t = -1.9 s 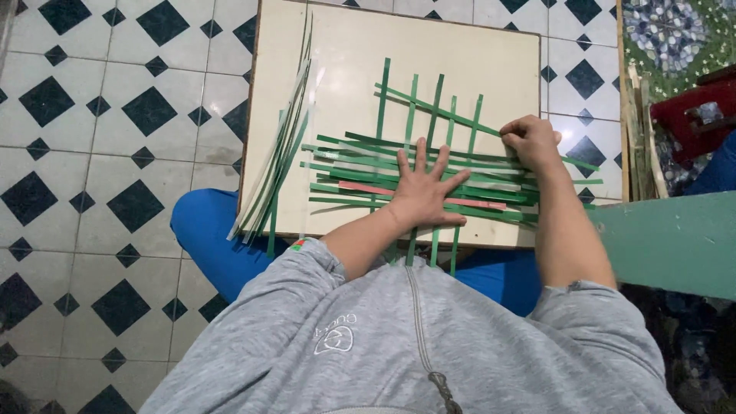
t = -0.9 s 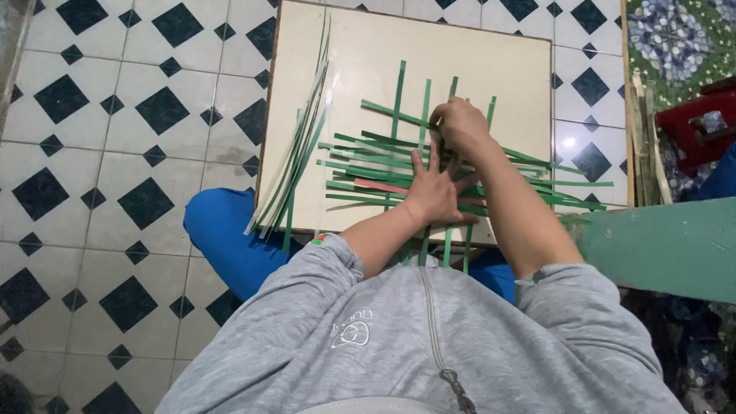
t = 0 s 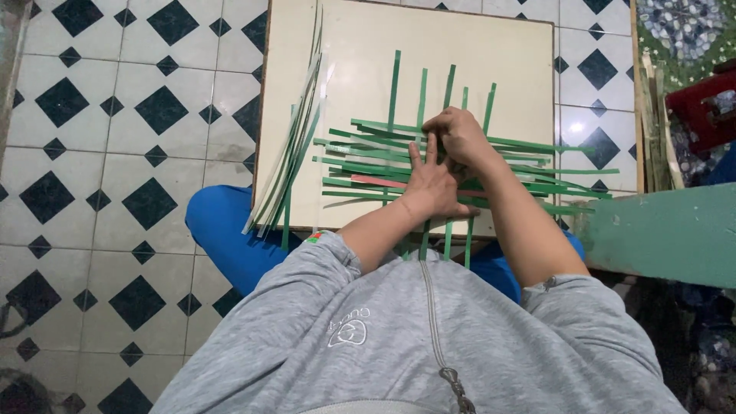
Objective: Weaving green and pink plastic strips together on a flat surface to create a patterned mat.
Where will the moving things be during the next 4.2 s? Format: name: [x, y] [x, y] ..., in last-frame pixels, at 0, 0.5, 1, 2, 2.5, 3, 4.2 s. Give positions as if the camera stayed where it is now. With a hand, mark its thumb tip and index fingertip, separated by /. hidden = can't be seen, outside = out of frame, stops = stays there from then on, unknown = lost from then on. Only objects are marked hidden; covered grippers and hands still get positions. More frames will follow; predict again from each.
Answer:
green plastic strip: [473, 138] [474, 139] [468, 139] [451, 136] stops
right hand: [440, 128]/[422, 127] [457, 128]/[447, 120] [533, 146]/[529, 140] [560, 144]/[560, 151] [458, 127]/[450, 123] [448, 117]/[446, 104] [438, 114]/[441, 92]

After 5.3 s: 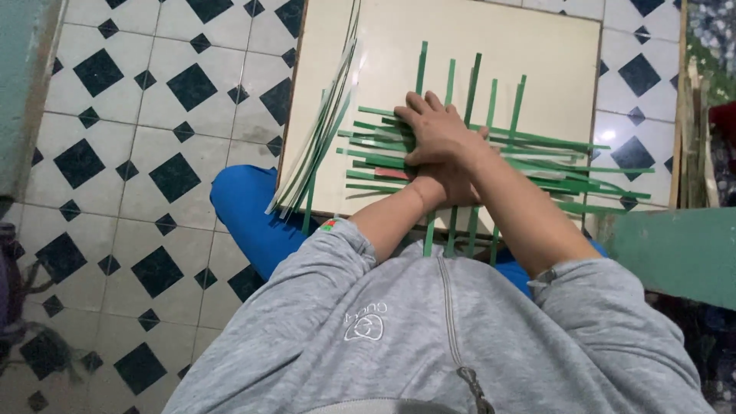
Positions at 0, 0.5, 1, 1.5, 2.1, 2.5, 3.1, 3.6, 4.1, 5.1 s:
pale translucent plastic strip: hidden hidden hidden hidden hidden hidden hidden [414, 72] [628, 157] [574, 141]
left hand: [474, 199]/[462, 140] [417, 230]/[412, 176] [415, 258]/[414, 204] [518, 212]/[519, 158] [493, 205]/[483, 165] [484, 191]/[502, 159] [475, 198]/[499, 161] [497, 208]/[498, 158] [505, 213]/[504, 159] [501, 211]/[497, 164]
right hand: [412, 162]/[396, 112] [409, 176]/[396, 113] [412, 176]/[394, 114] [413, 167]/[396, 110] [364, 117]/[356, 108] [303, 146]/[303, 150] [308, 129]/[310, 128] [410, 79]/[403, 73] [616, 153]/[606, 152] [532, 127]/[534, 119]

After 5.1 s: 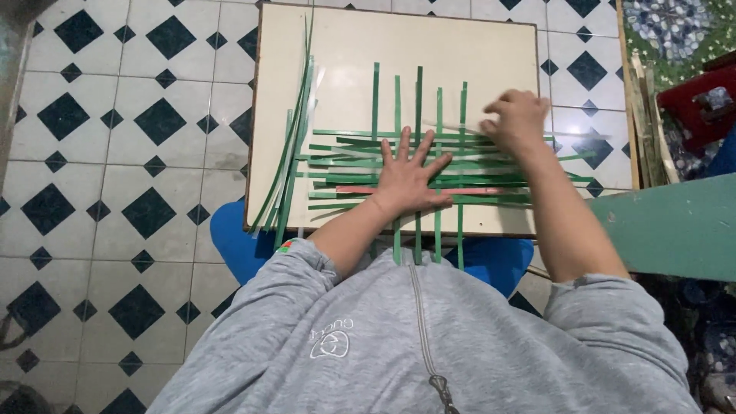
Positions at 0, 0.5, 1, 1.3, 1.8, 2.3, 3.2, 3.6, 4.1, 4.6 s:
pale translucent plastic strip: [517, 129] [504, 129] [483, 131] [481, 133] [479, 130] [473, 132] [452, 128] [447, 131] [438, 129] [416, 124]
left hand: [455, 200]/[448, 157] [455, 199]/[448, 157] [449, 197]/[447, 155] [447, 196]/[447, 154] [450, 197]/[445, 153] [449, 198]/[439, 162] [441, 198]/[445, 154] [445, 198]/[447, 153] [451, 201]/[446, 154] [405, 176]/[407, 147]
right hand: [479, 120]/[480, 113] [435, 128]/[428, 110] [414, 114]/[408, 100] [410, 115]/[406, 98] [432, 114]/[430, 110] [423, 123]/[423, 119] [409, 121]/[408, 119] [389, 112]/[386, 108] [383, 114]/[377, 104] [337, 113]/[333, 102]

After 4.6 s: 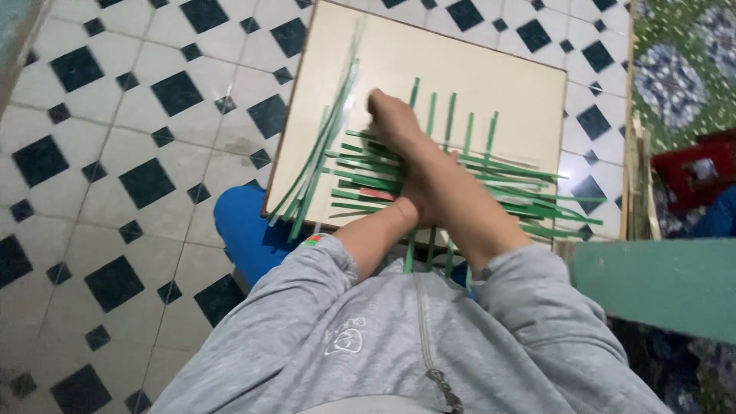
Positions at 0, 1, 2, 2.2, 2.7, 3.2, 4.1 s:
pale translucent plastic strip: [460, 145] [473, 152] [479, 156] stops
long green plastic strip: hidden hidden hidden [324, 139] [355, 86] [594, 168] [576, 205]
left hand: [430, 193]/[436, 165] [472, 219]/[461, 183] [455, 210]/[447, 170] [460, 213]/[469, 173] [471, 215]/[465, 163] [481, 222]/[463, 167] [479, 220]/[465, 167]
right hand: [374, 120]/[373, 109] [453, 149]/[449, 144] [327, 133]/[330, 139] [303, 153]/[306, 156] [338, 91]/[333, 95] [552, 158]/[556, 150] [484, 212]/[500, 152]

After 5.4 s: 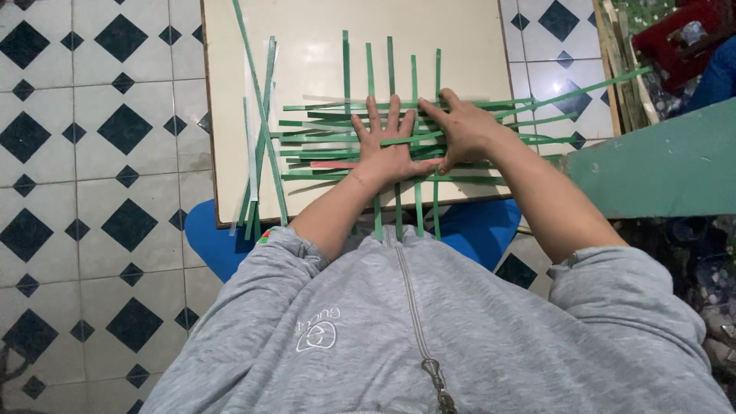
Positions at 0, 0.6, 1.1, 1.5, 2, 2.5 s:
long green plastic strip: [515, 112] [513, 149] [511, 153] [517, 149] [519, 155] [502, 160]
left hand: [436, 166]/[411, 112] [438, 166]/[413, 112] [432, 178]/[417, 112] [433, 179]/[416, 113] [429, 162]/[417, 112] [428, 145]/[416, 112]
right hand: [440, 174]/[419, 100] [448, 174]/[445, 168] [450, 178]/[447, 170] [449, 186]/[450, 172] [445, 175]/[450, 170] [439, 174]/[440, 168]

